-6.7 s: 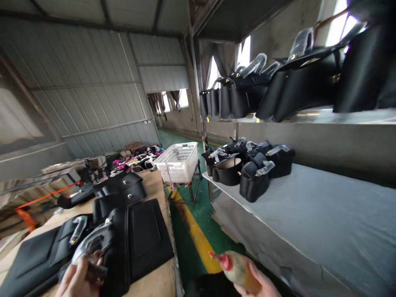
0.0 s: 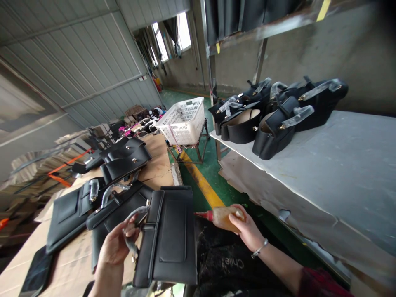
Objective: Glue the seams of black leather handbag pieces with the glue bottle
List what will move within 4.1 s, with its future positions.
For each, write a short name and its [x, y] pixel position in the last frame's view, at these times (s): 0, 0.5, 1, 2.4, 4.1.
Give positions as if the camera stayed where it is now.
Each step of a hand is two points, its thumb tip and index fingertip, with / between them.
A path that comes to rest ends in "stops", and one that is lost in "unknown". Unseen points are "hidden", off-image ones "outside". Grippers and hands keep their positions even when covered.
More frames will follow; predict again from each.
glue bottle with red nozzle: [224, 218] [239, 212] [230, 211] [217, 207] [219, 224]
black leather handbag piece: [167, 235] [151, 184] [137, 219] [141, 215] [138, 216]
left hand: [130, 223]/[134, 216] [117, 207]/[110, 189] [122, 249]/[113, 243] [129, 243]/[116, 239] [124, 246]/[119, 242]
right hand: [229, 215]/[231, 210] [245, 209]/[246, 206] [236, 208]/[238, 202] [220, 207]/[223, 201] [224, 223]/[227, 216]

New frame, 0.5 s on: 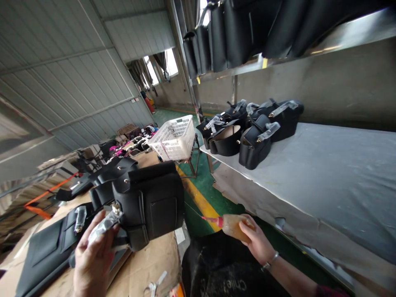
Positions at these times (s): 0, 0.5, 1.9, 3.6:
glue bottle with red nozzle: [234, 226] [225, 225] [212, 222] [216, 241]
black leather handbag piece: [145, 205] [130, 246] [134, 240] [131, 243]
left hand: [109, 232]/[103, 214] [113, 284]/[103, 279] [122, 275]/[106, 273] [115, 280]/[109, 277]
right hand: [239, 222]/[241, 219] [230, 221]/[232, 215] [215, 222]/[218, 216] [220, 240]/[223, 231]

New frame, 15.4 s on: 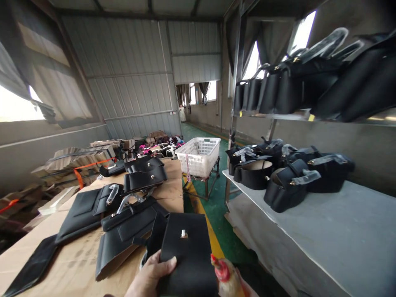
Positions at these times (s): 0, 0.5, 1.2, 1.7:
glue bottle with red nozzle: [227, 278] [256, 252] [232, 240] [230, 238]
black leather handbag piece: [183, 252] [179, 211] [178, 228] [178, 229]
left hand: [179, 256]/[180, 249] [169, 211]/[167, 207] [163, 231]/[163, 232] [163, 231]/[162, 233]
right hand: [230, 266]/[220, 275] [266, 249]/[258, 247] [235, 237]/[239, 235] [233, 236]/[236, 232]

